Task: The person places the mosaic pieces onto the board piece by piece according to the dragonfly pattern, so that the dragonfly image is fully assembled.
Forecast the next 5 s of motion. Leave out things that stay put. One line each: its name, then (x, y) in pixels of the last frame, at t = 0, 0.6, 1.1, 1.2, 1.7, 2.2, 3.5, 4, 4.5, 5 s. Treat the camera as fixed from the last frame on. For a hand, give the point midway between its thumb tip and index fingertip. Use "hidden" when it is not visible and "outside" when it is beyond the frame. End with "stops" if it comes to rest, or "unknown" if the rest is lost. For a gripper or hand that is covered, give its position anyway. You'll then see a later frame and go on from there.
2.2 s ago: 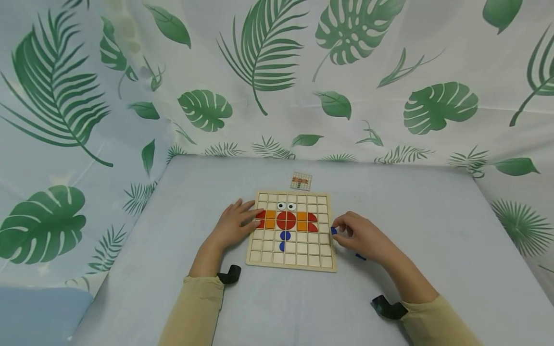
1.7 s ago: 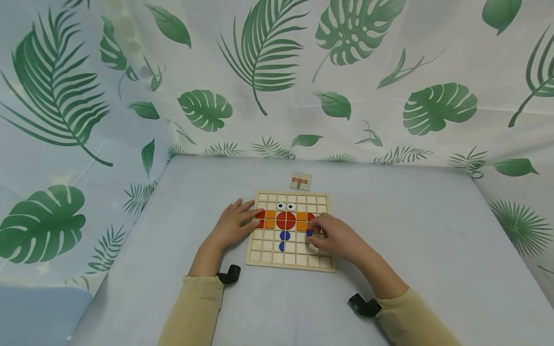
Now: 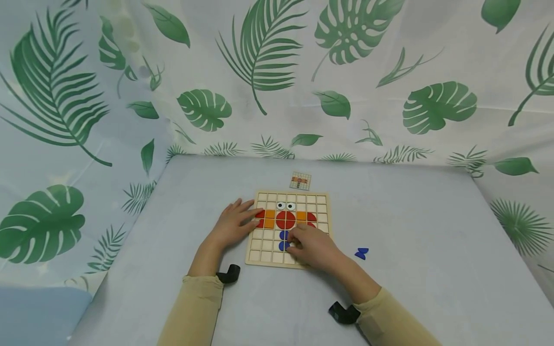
blue semicircle mosaic piece: (360, 256) (360, 256) (360, 256) (360, 256) (360, 256) (360, 256) (356, 255) (348, 252) stops
right hand: (297, 246) (326, 231) (359, 234) (363, 236) (378, 248) (376, 252) (362, 254) (362, 253) (359, 253) (372, 245)

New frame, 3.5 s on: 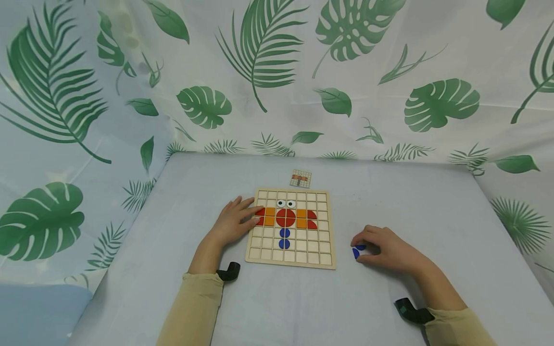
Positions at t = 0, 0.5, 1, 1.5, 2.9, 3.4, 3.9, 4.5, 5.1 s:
blue semicircle mosaic piece: (360, 247) (363, 248) (363, 248) (361, 246) (356, 244) (356, 244) (353, 239) (312, 239) (290, 250)
right hand: (362, 253) (362, 252) (359, 251) (372, 244) (364, 244) (364, 243) (359, 240) (319, 240) (296, 251)

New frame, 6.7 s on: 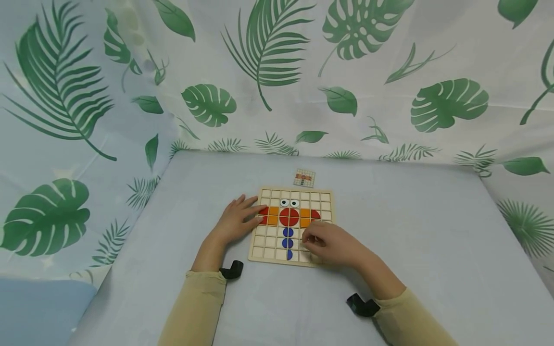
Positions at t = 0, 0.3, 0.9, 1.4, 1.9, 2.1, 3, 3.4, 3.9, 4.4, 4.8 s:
blue semicircle mosaic piece: hidden hidden (352, 251) (352, 247) (350, 246) (350, 246) (317, 242) (292, 245) (284, 252) stops
right hand: (313, 245) (338, 240) (359, 250) (361, 242) (358, 247) (359, 246) (325, 244) (301, 246) (292, 254) stops

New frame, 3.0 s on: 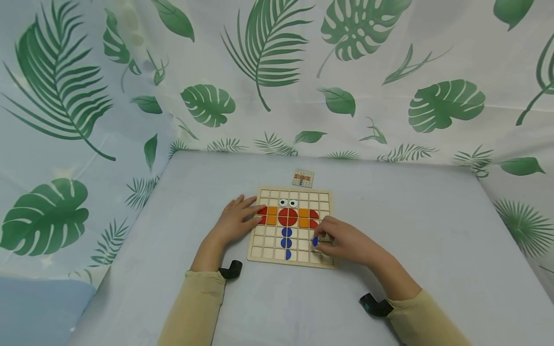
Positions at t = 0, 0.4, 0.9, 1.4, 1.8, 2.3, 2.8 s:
blue semicircle mosaic piece: (315, 241) (291, 245) (282, 251) (282, 252) (283, 253) (283, 252) hidden
right hand: (324, 244) (299, 246) (290, 254) stops

